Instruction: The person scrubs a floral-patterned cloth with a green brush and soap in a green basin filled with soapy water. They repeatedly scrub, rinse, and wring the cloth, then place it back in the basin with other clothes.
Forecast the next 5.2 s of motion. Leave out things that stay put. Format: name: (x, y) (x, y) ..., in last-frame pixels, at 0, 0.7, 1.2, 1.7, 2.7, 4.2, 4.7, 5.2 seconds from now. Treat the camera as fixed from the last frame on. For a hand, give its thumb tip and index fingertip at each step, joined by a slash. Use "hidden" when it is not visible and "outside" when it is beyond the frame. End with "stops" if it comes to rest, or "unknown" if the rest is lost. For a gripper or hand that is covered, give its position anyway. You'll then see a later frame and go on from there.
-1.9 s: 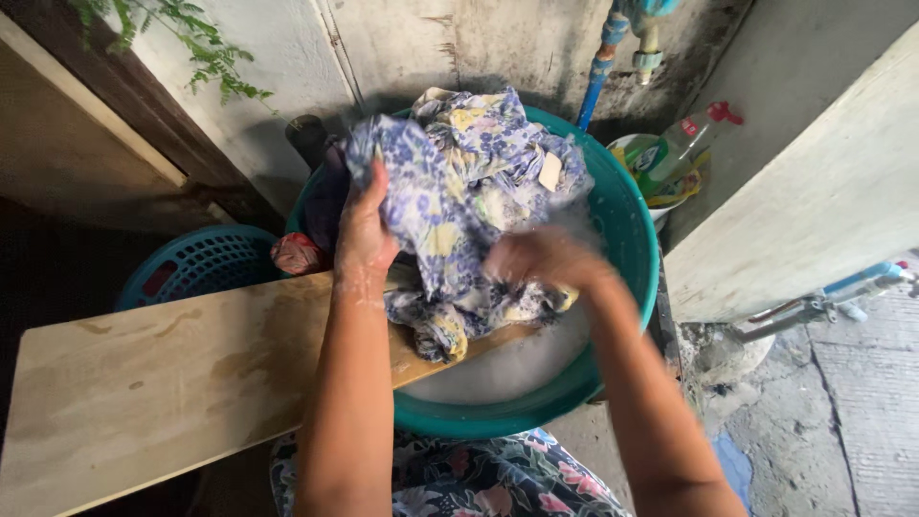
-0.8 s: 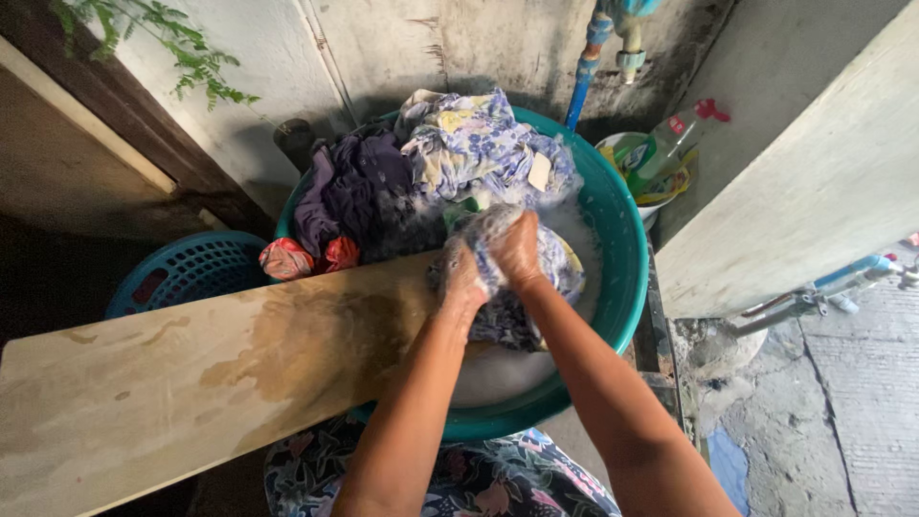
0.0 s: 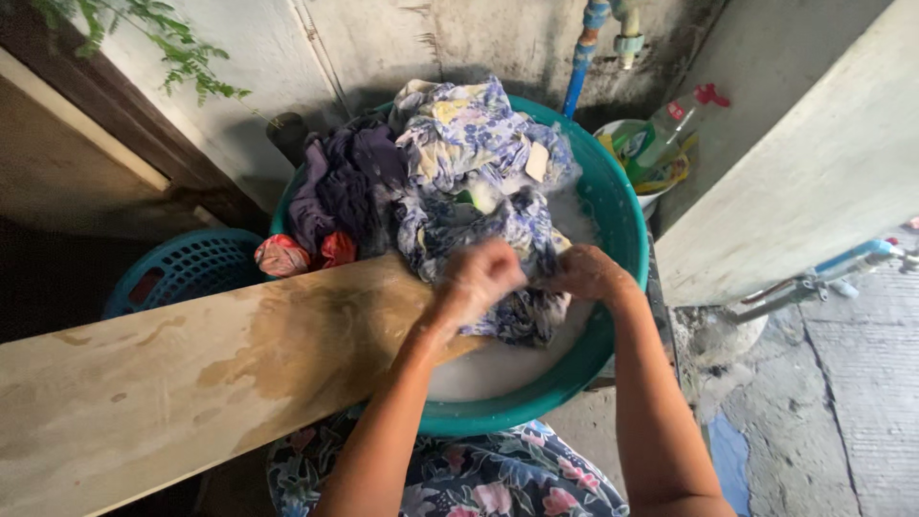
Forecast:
purple and yellow floral cloth: (488, 258) (460, 221) (486, 249) (477, 251) (462, 266) (490, 270) (472, 247) (474, 270)
left hand: (520, 282)/(505, 276) (412, 199)/(408, 166) (460, 219)/(462, 212) (460, 220)/(463, 207) (404, 221)/(393, 208) (461, 240)/(427, 226) (357, 205)/(350, 205) (405, 245)/(397, 226)
right hand: (547, 276)/(558, 277) (478, 278)/(494, 222) (428, 258)/(449, 253) (471, 233)/(481, 232) (460, 246)/(483, 176) (521, 297)/(540, 213) (567, 217)/(566, 189) (526, 250)/(528, 222)

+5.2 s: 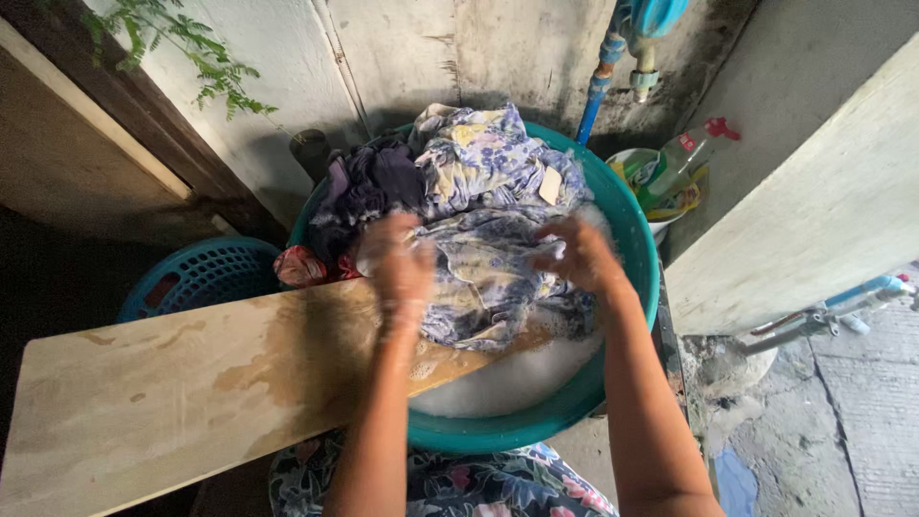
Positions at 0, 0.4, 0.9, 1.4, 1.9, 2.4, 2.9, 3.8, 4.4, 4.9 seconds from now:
purple and yellow floral cloth: (488, 276) (480, 253) (517, 253) (468, 269) (467, 260) (477, 262) (473, 268) (467, 274) (464, 276) (469, 249)
left hand: (422, 249)/(415, 230) (522, 289)/(527, 269) (402, 270)/(418, 261) (475, 266)/(473, 240) (406, 159)/(401, 160) (512, 259)/(506, 241) (535, 312)/(529, 265) (450, 242)/(460, 233) (490, 252)/(500, 231) (384, 193)/(402, 179)
right hand: (539, 258)/(542, 231) (528, 181)/(528, 185) (628, 127)/(640, 148) (510, 291)/(522, 246) (502, 284)/(519, 262) (535, 185)/(549, 196) (508, 197)/(501, 174) (440, 266)/(451, 257) (507, 191)/(519, 182) (526, 244)/(534, 234)

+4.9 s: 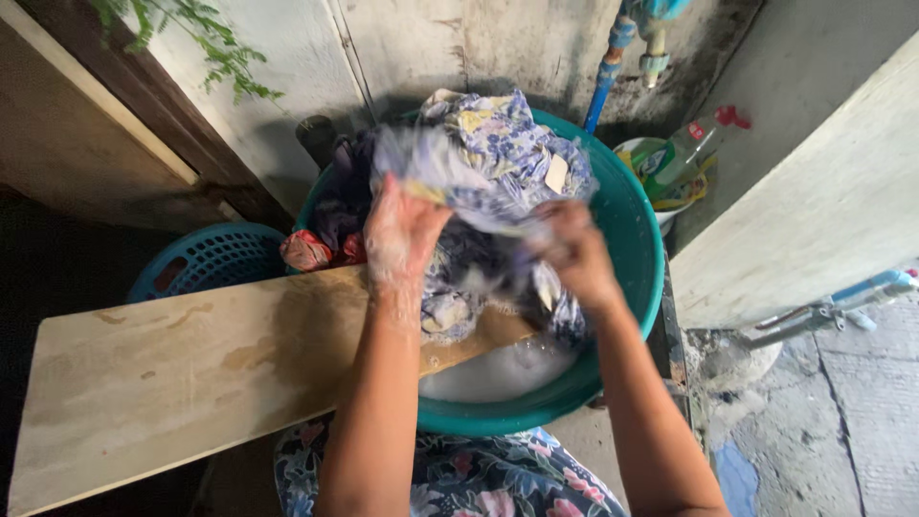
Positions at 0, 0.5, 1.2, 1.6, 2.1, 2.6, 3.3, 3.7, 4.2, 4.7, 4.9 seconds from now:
purple and yellow floral cloth: (474, 237) (481, 256) (479, 255) (495, 259) (504, 252) (473, 265) (478, 260) (499, 247) (489, 248) (484, 273) (484, 249)
left hand: (389, 180)/(407, 167) (455, 217)/(470, 221) (471, 194)/(482, 187) (477, 234)/(461, 215) (454, 212)/(461, 196) (468, 223)/(480, 231) (463, 181)/(474, 190) (501, 237)/(477, 217) (445, 221)/(441, 209) (477, 228)/(469, 245) (417, 191)/(402, 203)
right hand: (531, 232)/(540, 222) (462, 244)/(465, 230) (497, 202)/(514, 175) (556, 181)/(559, 181) (619, 172)/(609, 157) (466, 208)/(466, 218) (471, 235)/(490, 189) (525, 173)/(526, 159) (511, 197)/(532, 184) (497, 186)/(511, 189) (517, 195)/(550, 171)

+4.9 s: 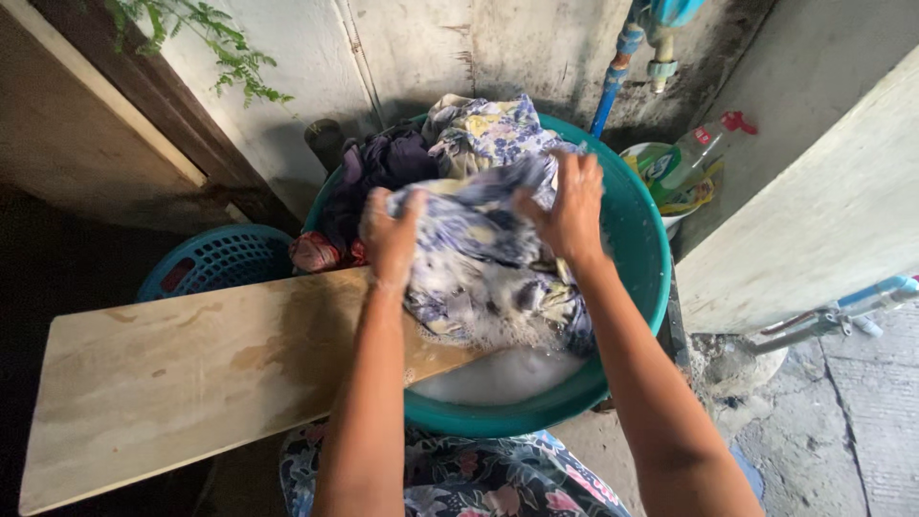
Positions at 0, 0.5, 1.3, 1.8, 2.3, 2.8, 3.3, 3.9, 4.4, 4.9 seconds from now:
purple and yellow floral cloth: (485, 251) (493, 272) (491, 251) (489, 265) (489, 265) (525, 254) (491, 271) (488, 270) (502, 260) (504, 264)
left hand: (419, 194)/(405, 206) (493, 249)/(483, 235) (457, 206)/(459, 212) (486, 222)/(492, 231) (510, 199)/(502, 179) (494, 247)/(507, 234) (500, 215)/(511, 222) (469, 228)/(478, 231) (462, 211)/(444, 200) (492, 204)/(473, 187)
right hand: (518, 198)/(550, 175) (538, 249)/(529, 228) (531, 212)/(545, 187) (469, 248)/(476, 225) (504, 228)/(507, 204) (664, 196)/(635, 174) (500, 252)/(506, 223) (481, 233)/(475, 233) (586, 188)/(571, 203) (567, 185)/(552, 189)

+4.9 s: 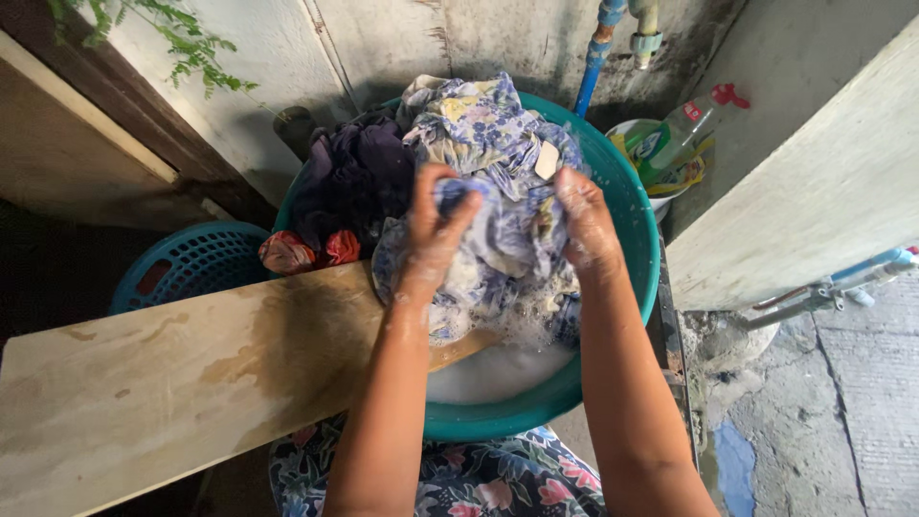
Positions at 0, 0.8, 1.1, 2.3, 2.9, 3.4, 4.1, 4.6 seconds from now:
purple and yellow floral cloth: (491, 258) (486, 226) (493, 191) (487, 266) (482, 267) (467, 276) (469, 238) (486, 228)
left hand: (477, 195)/(457, 177) (523, 273)/(425, 172) (536, 252)/(447, 211) (539, 233)/(528, 151) (529, 185)/(522, 153) (509, 186)/(501, 169) (526, 277)/(413, 222) (525, 238)/(509, 200)
right hand: (558, 172)/(542, 177) (505, 105)/(521, 100) (572, 53)/(591, 60) (494, 255)/(487, 226) (484, 246)/(488, 238) (483, 234)/(498, 227) (449, 217)/(465, 177) (481, 214)/(492, 168)

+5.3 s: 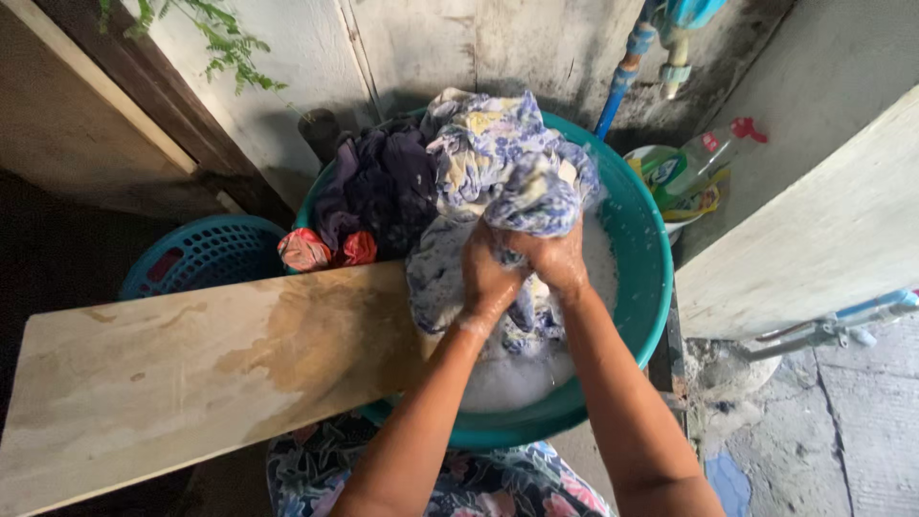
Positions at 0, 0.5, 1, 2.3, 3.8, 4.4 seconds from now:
purple and yellow floral cloth: (510, 244) (476, 232) (502, 215) (506, 195) (471, 189) (430, 188)
left hand: (539, 251)/(507, 210) (515, 245)/(490, 201) (523, 231)/(500, 189) (522, 203)/(502, 158) (515, 273)/(498, 208) (454, 195)/(447, 156)
right hand: (502, 238)/(511, 202) (477, 278)/(502, 168) (478, 282)/(500, 238) (466, 265)/(497, 226) (483, 236)/(526, 171) (490, 258)/(503, 220)

